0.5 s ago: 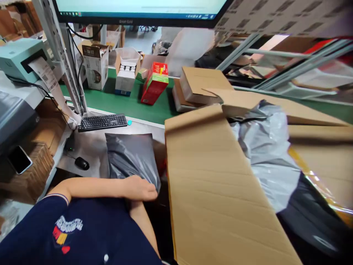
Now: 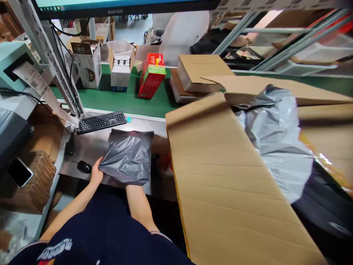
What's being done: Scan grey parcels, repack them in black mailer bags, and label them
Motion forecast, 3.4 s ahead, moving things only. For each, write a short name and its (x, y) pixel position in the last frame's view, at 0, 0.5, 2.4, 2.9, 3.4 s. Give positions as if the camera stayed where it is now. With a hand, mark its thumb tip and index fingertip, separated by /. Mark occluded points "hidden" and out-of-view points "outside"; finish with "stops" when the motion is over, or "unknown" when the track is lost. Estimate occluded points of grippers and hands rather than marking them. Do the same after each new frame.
left hand: (102, 167)/(103, 156) (99, 180)/(99, 172) (96, 184)/(93, 187) (86, 196)/(86, 190) (97, 174)/(104, 168)

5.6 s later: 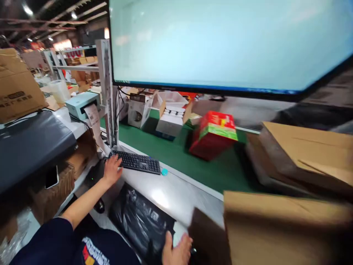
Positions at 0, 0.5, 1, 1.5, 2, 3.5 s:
black mailer bag: (142, 221) (143, 224) (144, 228) (140, 218) (138, 212) hidden
white shipping label: (93, 114) (91, 114) (102, 113) (146, 217) (138, 219) hidden
left hand: (121, 166)/(123, 158) (87, 107)/(90, 108) (104, 116)/(104, 116) (137, 205)/(133, 208) (131, 215)/(135, 209) unknown

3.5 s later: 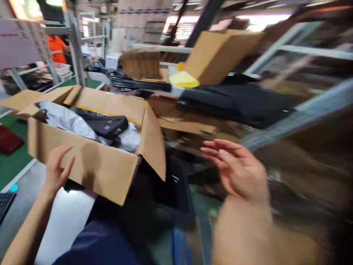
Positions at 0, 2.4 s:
left hand: (75, 158)/(73, 148) (6, 211)/outside
right hand: (208, 147)/(208, 142) (1, 161)/outside

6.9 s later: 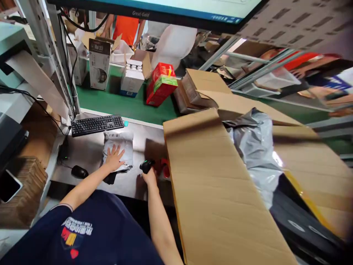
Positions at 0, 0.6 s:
black barcode scanner: (147, 166) (129, 144)
left hand: (124, 164)/(124, 151) (126, 165)/(129, 158)
right hand: (143, 171)/(149, 166) (124, 146)/(126, 154)

